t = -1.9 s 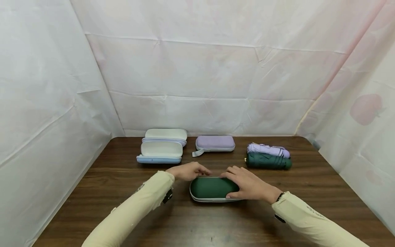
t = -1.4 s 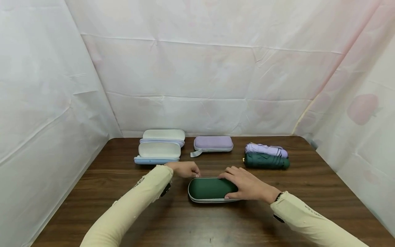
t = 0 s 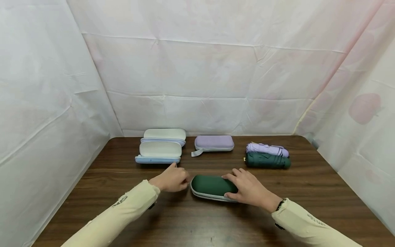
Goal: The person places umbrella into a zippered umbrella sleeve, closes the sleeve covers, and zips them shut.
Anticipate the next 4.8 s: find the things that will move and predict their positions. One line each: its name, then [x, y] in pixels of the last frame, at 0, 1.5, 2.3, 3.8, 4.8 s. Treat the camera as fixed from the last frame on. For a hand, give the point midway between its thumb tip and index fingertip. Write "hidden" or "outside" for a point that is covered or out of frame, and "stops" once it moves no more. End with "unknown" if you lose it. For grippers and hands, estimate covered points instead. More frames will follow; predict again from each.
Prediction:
dark green zippered case: [217, 189] [217, 200] [210, 200] [213, 190] [215, 190]
left hand: [184, 186] [196, 194] [191, 197] [179, 200] [186, 197]
right hand: [223, 188] [213, 192] [216, 192] [218, 189] [230, 192]

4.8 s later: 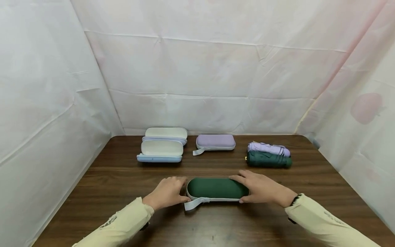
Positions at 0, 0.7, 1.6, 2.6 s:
dark green zippered case: [217, 189] [218, 188] [220, 158] [217, 154]
left hand: [188, 196] [194, 188] [198, 159] [195, 155]
right hand: [232, 191] [240, 188] [239, 156] [236, 153]

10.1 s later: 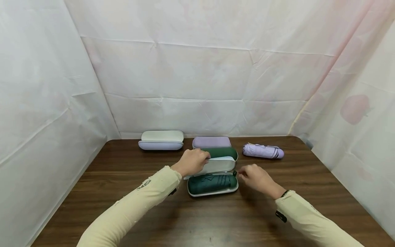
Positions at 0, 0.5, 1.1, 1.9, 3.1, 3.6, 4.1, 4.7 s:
light blue zippered case: [212, 176] [212, 177] [213, 180] [213, 184] stops
left hand: [209, 161] [210, 163] [211, 174] [214, 183] [214, 187] [214, 187] [213, 185] [214, 183]
right hand: [238, 175] [229, 178] [233, 167] [222, 185] [230, 179] [234, 179] [238, 181] [244, 192]

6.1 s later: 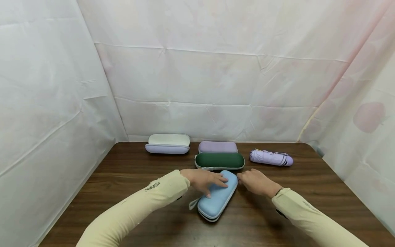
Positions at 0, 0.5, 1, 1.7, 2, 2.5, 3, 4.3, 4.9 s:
left hand: [218, 195] [222, 199] [225, 200] [219, 196] [216, 197] [214, 198] [211, 201] [197, 202] [196, 202]
right hand: [241, 184] [237, 184] [237, 198] [234, 198] [234, 197] [243, 204] [249, 210] [239, 206] [238, 201]

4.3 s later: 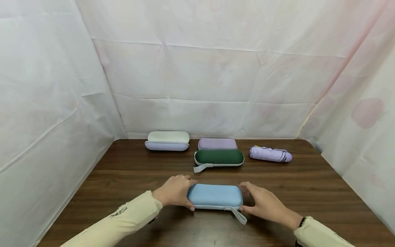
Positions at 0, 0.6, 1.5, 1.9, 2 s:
light blue zippered case: [215, 196] [216, 195] [223, 175] stops
left hand: [197, 198] [196, 198] [205, 180] [204, 175] [204, 175]
right hand: [239, 202] [237, 197] [242, 176] stops

